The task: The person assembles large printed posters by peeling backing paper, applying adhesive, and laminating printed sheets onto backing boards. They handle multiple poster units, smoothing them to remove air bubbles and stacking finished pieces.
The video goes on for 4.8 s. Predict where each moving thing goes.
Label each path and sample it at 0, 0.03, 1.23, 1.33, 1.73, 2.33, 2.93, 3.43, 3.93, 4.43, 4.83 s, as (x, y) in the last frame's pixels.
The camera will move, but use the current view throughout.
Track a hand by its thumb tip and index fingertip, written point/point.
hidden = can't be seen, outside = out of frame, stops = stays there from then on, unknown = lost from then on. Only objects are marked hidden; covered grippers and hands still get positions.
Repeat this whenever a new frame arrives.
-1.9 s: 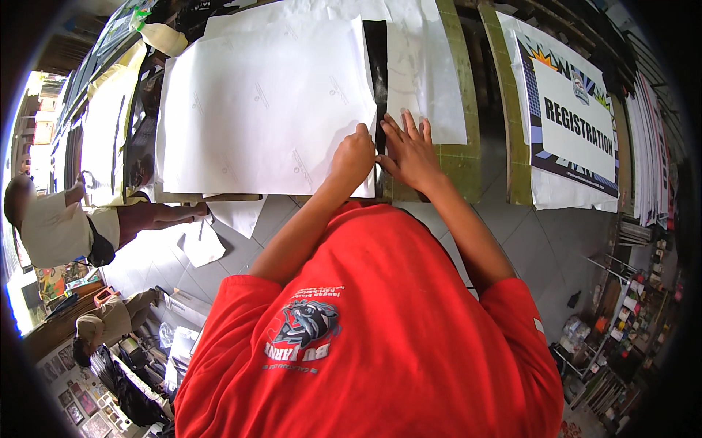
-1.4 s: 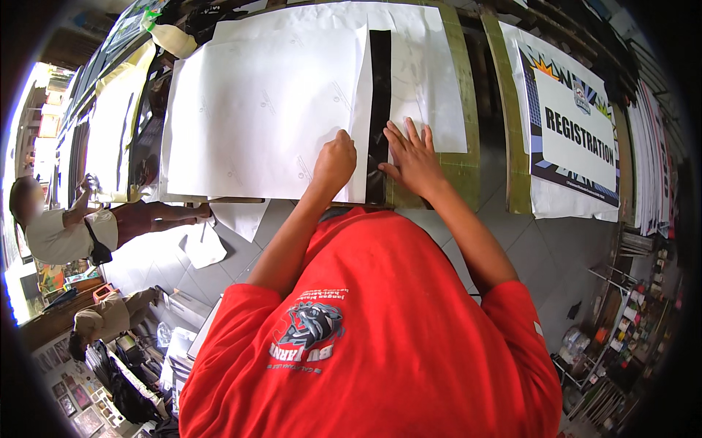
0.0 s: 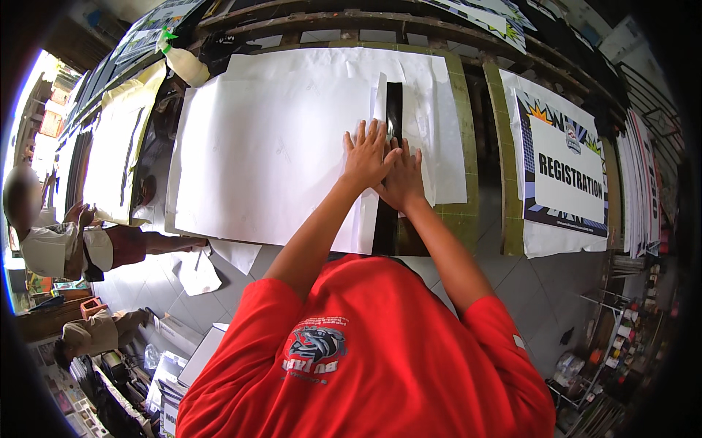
left hand: (393, 152)/(383, 123) (392, 152)/(381, 123) (348, 140)/(344, 124) (345, 140)/(342, 124) (334, 139)/(332, 124) (317, 140)/(315, 128) (320, 143)/(323, 124) (335, 158)/(326, 129) unknown

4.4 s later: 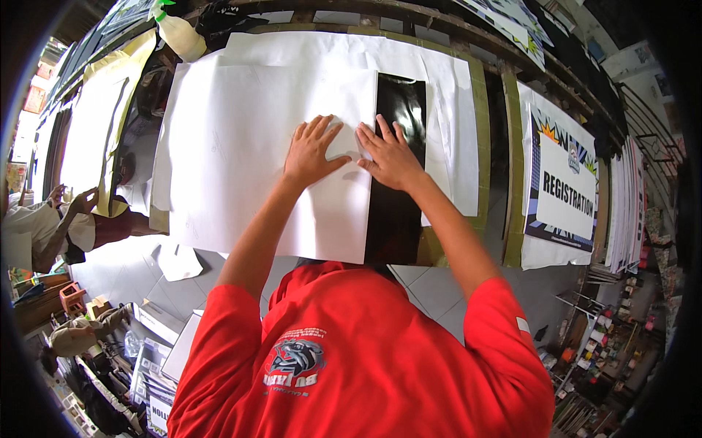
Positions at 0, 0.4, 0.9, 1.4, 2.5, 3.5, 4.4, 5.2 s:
REGISTRATION poster sheet with white backing: (296, 162) (302, 165) (301, 162) (294, 161) (299, 150) (293, 138) (260, 137) (235, 66)
left hand: (346, 157)/(339, 124) (352, 158)/(342, 124) (351, 152)/(340, 120) (370, 108)/(373, 86) (376, 114)/(377, 97) (367, 255)/(363, 220) (331, 220)/(329, 196) (156, 78)/(160, 71)
right hand: (358, 164)/(362, 131) (377, 107)/(373, 89) (374, 98)/(381, 70) (375, 137)/(393, 102) (395, 249)/(432, 235) (409, 203)/(424, 191) (381, 119)/(379, 123) (387, 40)/(391, 0)

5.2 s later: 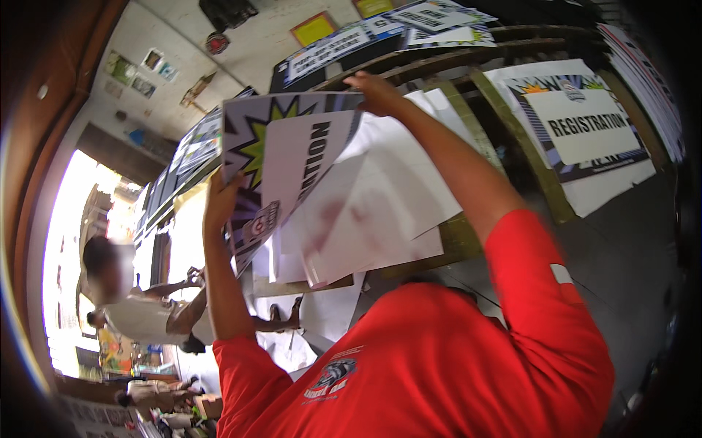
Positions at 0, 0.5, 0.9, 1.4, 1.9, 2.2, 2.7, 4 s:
REGISTRATION poster sheet with white backing: (287, 170) (297, 166) (297, 188) (347, 217) (340, 209) stops
spray bottle with green nozzle: (243, 160) (243, 160) (243, 160) (243, 160) (243, 160) (243, 160) (247, 161) (648, 255)
left hand: (238, 174)/(239, 173) (239, 182)/(237, 171) (272, 220)/(278, 197) (411, 276)/(407, 246) (289, 193)/(274, 190) (248, 162)/(235, 169) (237, 147)/(225, 151) (642, 254)/(640, 233)
right hand: (357, 111)/(342, 87) (355, 115)/(345, 99) (373, 128)/(371, 126) (465, 214)/(456, 196) (531, 308)/(532, 301) (526, 323)/(530, 318) (486, 343)/(495, 336) (659, 208)/(656, 208)

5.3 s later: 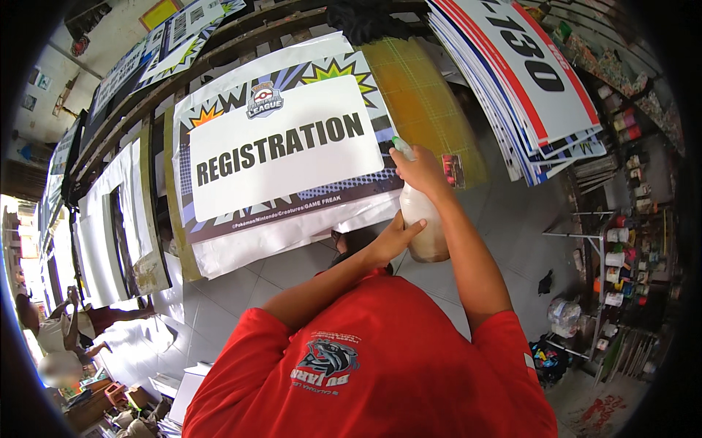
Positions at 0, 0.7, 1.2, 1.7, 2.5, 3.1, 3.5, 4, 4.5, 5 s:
spray bottle with green nozzle: (422, 219) (409, 129) (390, 121) (398, 147) (420, 313) (384, 230) (256, 216) (52, 262) (44, 232) (43, 247)
left hand: (424, 220)/(417, 209) (411, 122)/(407, 133) (395, 118)/(390, 128) (403, 146)/(398, 145) (420, 291)/(413, 266) (266, 350)/(266, 345) (238, 395)/(242, 399) (162, 329)/(145, 322) (191, 358)/(178, 358) (138, 319)/(123, 308)
right hand: (394, 151)/(402, 160) (374, 73)/(382, 87) (358, 70)/(366, 83) (376, 82)/(383, 95) (400, 232)/(405, 232) (369, 132)/(376, 138) (269, 87)/(276, 81) (79, 154)/(86, 145) (62, 185)/(67, 172) (85, 189)/(87, 174)

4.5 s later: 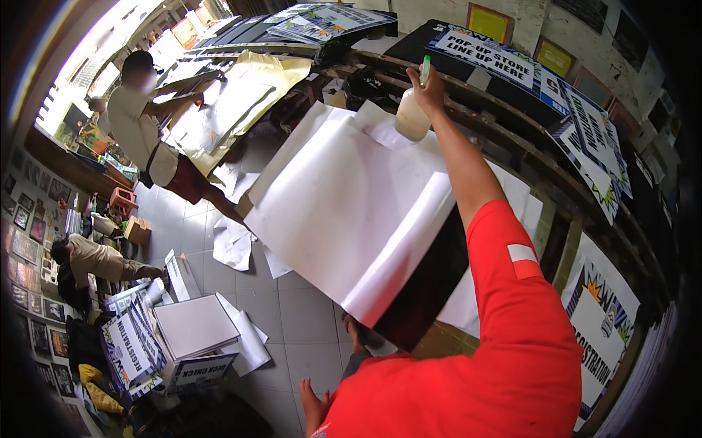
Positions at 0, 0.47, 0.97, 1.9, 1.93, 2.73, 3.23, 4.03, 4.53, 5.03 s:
REGISTRATION poster sheet with white backing: (351, 219) (351, 219) (361, 217) (326, 230) (323, 225) (342, 362) (539, 423) (581, 351) stops
spray bottle with green nozzle: (415, 111) (586, 245) stops
left hand: (326, 391)/(307, 377) (338, 336)/(333, 309) (371, 331)/(389, 311) (353, 311)/(346, 295) (347, 307)/(338, 294) unknown
right hand: (405, 70)/(420, 68) (436, 129)/(449, 118) (498, 207)/(502, 207) (426, 80)/(433, 102) (410, 68)/(420, 93) unknown

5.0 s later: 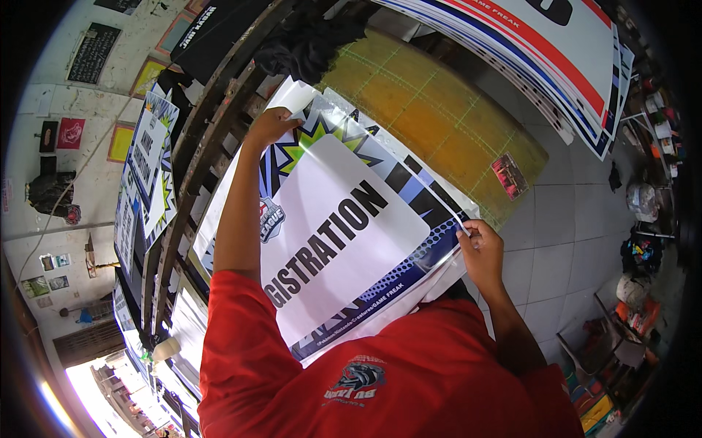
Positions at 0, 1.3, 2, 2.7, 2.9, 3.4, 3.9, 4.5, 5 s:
left hand: (299, 122)/(288, 122) (296, 118)/(287, 123) (301, 112)/(295, 94) (352, 132)/(361, 112) (352, 132)/(360, 114) (354, 130)/(362, 115) (354, 129)/(361, 114) (382, 279)/(363, 266) (421, 315)/(427, 310)
right hand: (460, 234)/(464, 227) (461, 229)/(474, 222) (455, 224)/(472, 212) (450, 221)/(466, 212) (450, 221)/(465, 212) (450, 221)/(465, 213) (450, 220)/(465, 212) (409, 137)/(411, 137) (318, 87)/(316, 77)

